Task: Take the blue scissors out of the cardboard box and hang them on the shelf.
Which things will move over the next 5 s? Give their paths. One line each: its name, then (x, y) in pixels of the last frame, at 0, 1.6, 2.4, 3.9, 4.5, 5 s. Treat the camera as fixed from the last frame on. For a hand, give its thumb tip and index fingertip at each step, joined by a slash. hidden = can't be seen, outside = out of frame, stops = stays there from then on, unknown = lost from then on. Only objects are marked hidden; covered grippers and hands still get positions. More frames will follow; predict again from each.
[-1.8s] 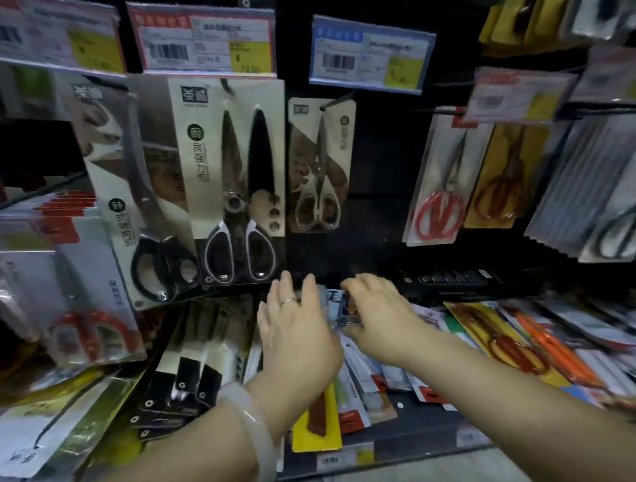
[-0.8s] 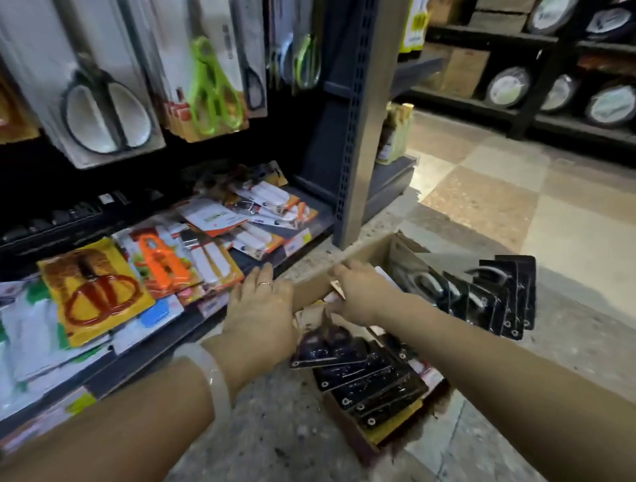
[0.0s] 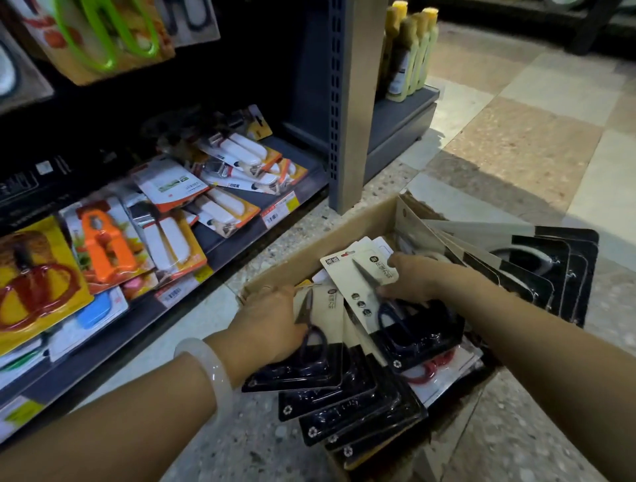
blue scissors pack: (393, 303) (223, 283) (36, 262) outside outside hidden
blue scissors pack: (306, 340) (319, 339) hidden outside hidden hidden
left hand: (309, 322)/(291, 296) (203, 280)/(216, 267) outside/(9, 241) outside outside unknown
right hand: (376, 287)/(388, 260) (301, 328)/(339, 310) unknown

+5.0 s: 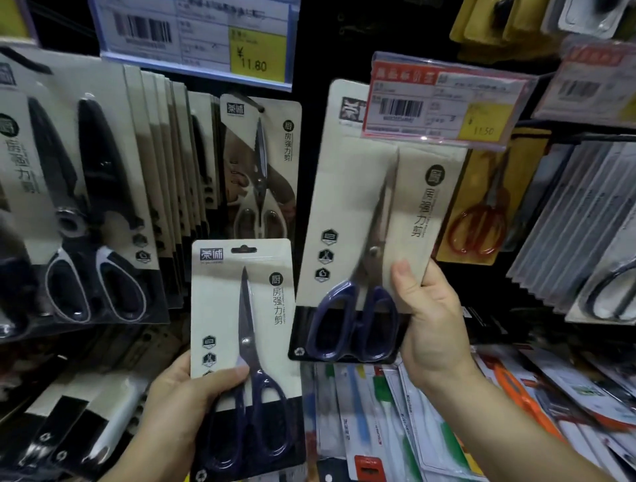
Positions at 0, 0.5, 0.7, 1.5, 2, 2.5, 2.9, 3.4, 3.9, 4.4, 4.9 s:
blue scissors pack: (246, 360) (257, 356) (263, 344) (304, 339) (384, 252) (379, 242) (375, 243) (343, 193) hidden hidden hidden
blue scissors pack: (373, 229) (370, 218) (364, 208) (345, 191) hidden hidden hidden hidden hidden hidden hidden
left hand: (251, 376)/(247, 355) (261, 371)/(255, 345) (265, 363)/(261, 339) (302, 363)/(299, 335) (360, 250)/(376, 256) (354, 250)/(367, 259) (355, 234)/(366, 246) (329, 235)/(302, 248) outside outside outside
right hand: (397, 264)/(382, 245) (387, 237)/(384, 229) (379, 223)/(371, 219) (349, 286)/(332, 313) (410, 253)/(395, 232) (410, 246)/(401, 228) (399, 234)/(393, 218) (381, 223)/(396, 228) outside outside outside

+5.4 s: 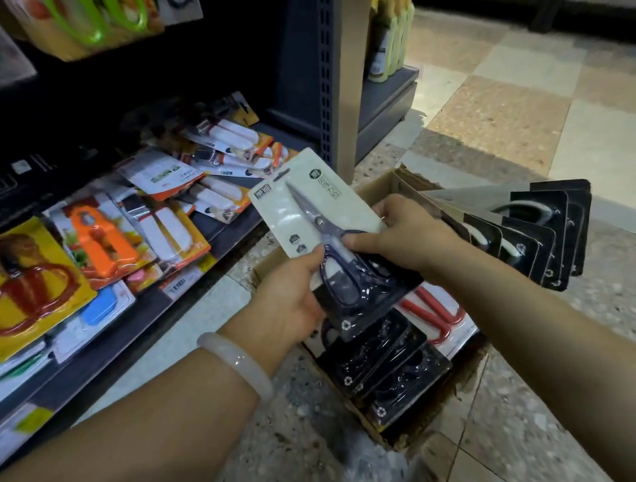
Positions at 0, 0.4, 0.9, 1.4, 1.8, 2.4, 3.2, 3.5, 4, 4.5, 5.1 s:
blue scissors pack: (333, 244) (215, 246) (113, 222) outside hidden hidden hidden hidden hidden hidden hidden
blue scissors pack: (353, 343) (345, 317) (353, 299) outside hidden hidden hidden hidden hidden hidden hidden
left hand: (329, 248)/(343, 251) (213, 258)/(222, 254) (139, 243)/(139, 231) outside outside unknown
right hand: (341, 233)/(365, 228) (318, 317)/(343, 282) (341, 285)/(357, 266) (112, 163)/(103, 132) outside unknown

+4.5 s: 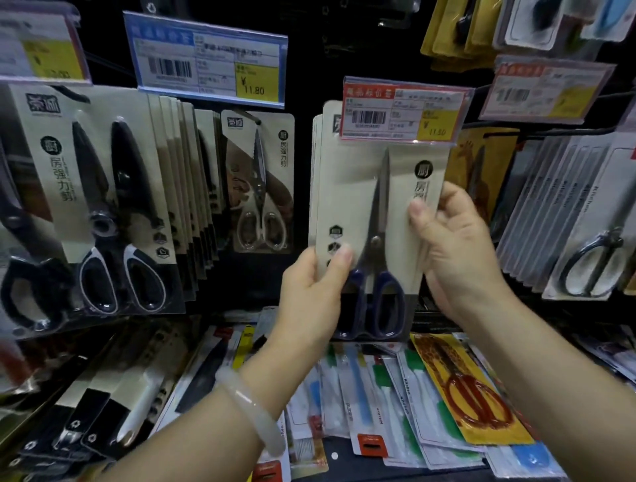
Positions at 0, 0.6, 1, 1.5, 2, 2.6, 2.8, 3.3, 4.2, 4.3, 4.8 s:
blue scissors pack: (376, 229) (360, 219) (372, 225) hidden hidden hidden hidden hidden hidden hidden hidden
blue scissors pack: hidden hidden hidden outside outside outside outside outside (329, 271) (309, 271) (279, 272)
blue scissors pack: hidden hidden hidden outside outside outside outside outside (441, 268) (418, 260) (376, 227)
left hand: (347, 249)/(355, 253) (340, 232)/(318, 239) (469, 408)/(472, 418) outside outside outside outside outside (342, 313)/(317, 279) (319, 314)/(296, 282) (281, 325)/(269, 286)
right hand: (405, 202)/(409, 185) (387, 189)/(392, 187) (528, 401)/(530, 397) outside outside outside outside outside (421, 294)/(443, 278) (402, 286)/(421, 269) (366, 264)/(384, 238)

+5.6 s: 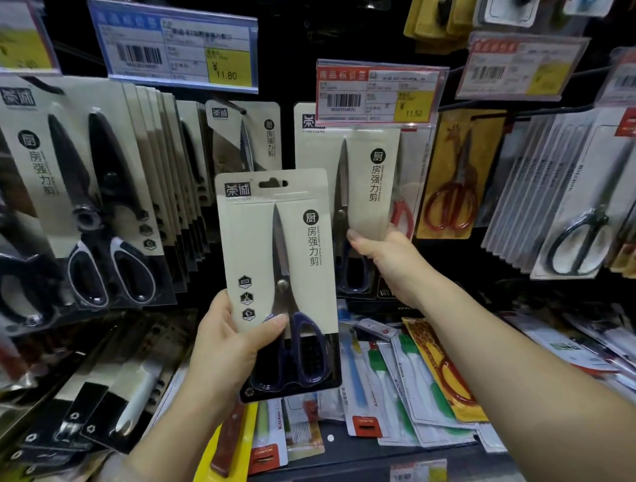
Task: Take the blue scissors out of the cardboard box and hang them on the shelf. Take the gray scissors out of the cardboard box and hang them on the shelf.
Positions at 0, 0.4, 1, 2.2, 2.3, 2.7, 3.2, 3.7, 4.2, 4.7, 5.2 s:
blue scissors pack: (280, 283) (289, 288) (287, 283) (317, 288) (332, 277) (355, 222) (353, 219) (341, 196) (347, 197) stops
blue scissors pack: (348, 204) (346, 210) (346, 209) (341, 165) (341, 165) hidden hidden hidden hidden hidden hidden
left hand: (283, 321)/(268, 290) (289, 327)/(275, 294) (295, 315)/(279, 290) (321, 321)/(305, 294) (336, 314)/(320, 286) (352, 265)/(336, 238) (357, 248)/(333, 223) (333, 228)/(296, 220) (458, 423)/(432, 363) outside outside
right hand: (342, 231)/(356, 216) (345, 231)/(347, 223) (360, 216)/(359, 215) (347, 266)/(341, 267) (361, 258)/(356, 259) (384, 207)/(379, 210) (383, 192)/(379, 200) (365, 176)/(364, 188) (481, 413)/(475, 369) outside outside

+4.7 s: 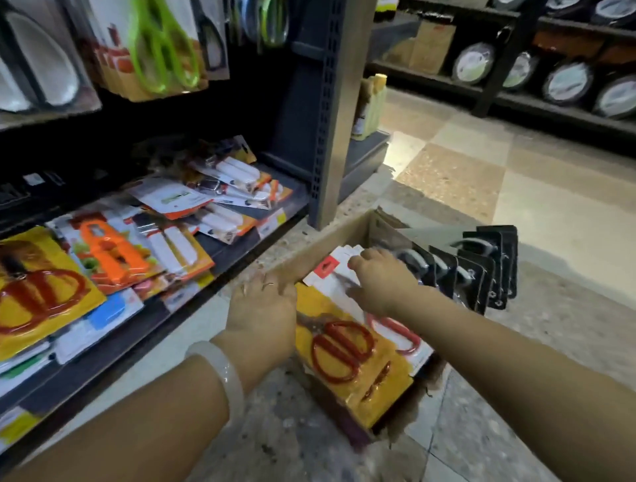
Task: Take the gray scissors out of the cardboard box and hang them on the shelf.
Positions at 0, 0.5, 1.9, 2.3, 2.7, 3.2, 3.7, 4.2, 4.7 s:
gray scissors pack: (402, 253) (420, 251) (303, 263) (165, 229) outside hidden hidden hidden hidden
gray scissors pack: (437, 270) hidden (406, 226) (277, 182) outside hidden hidden hidden hidden
left hand: (288, 317)/(286, 275) (353, 326)/(342, 293) (308, 280)/(290, 267) (192, 257)/(167, 237) outside unknown
right hand: (344, 286)/(352, 260) (415, 250)/(423, 253) (415, 227)/(431, 229) (291, 217)/(300, 212) outside unknown

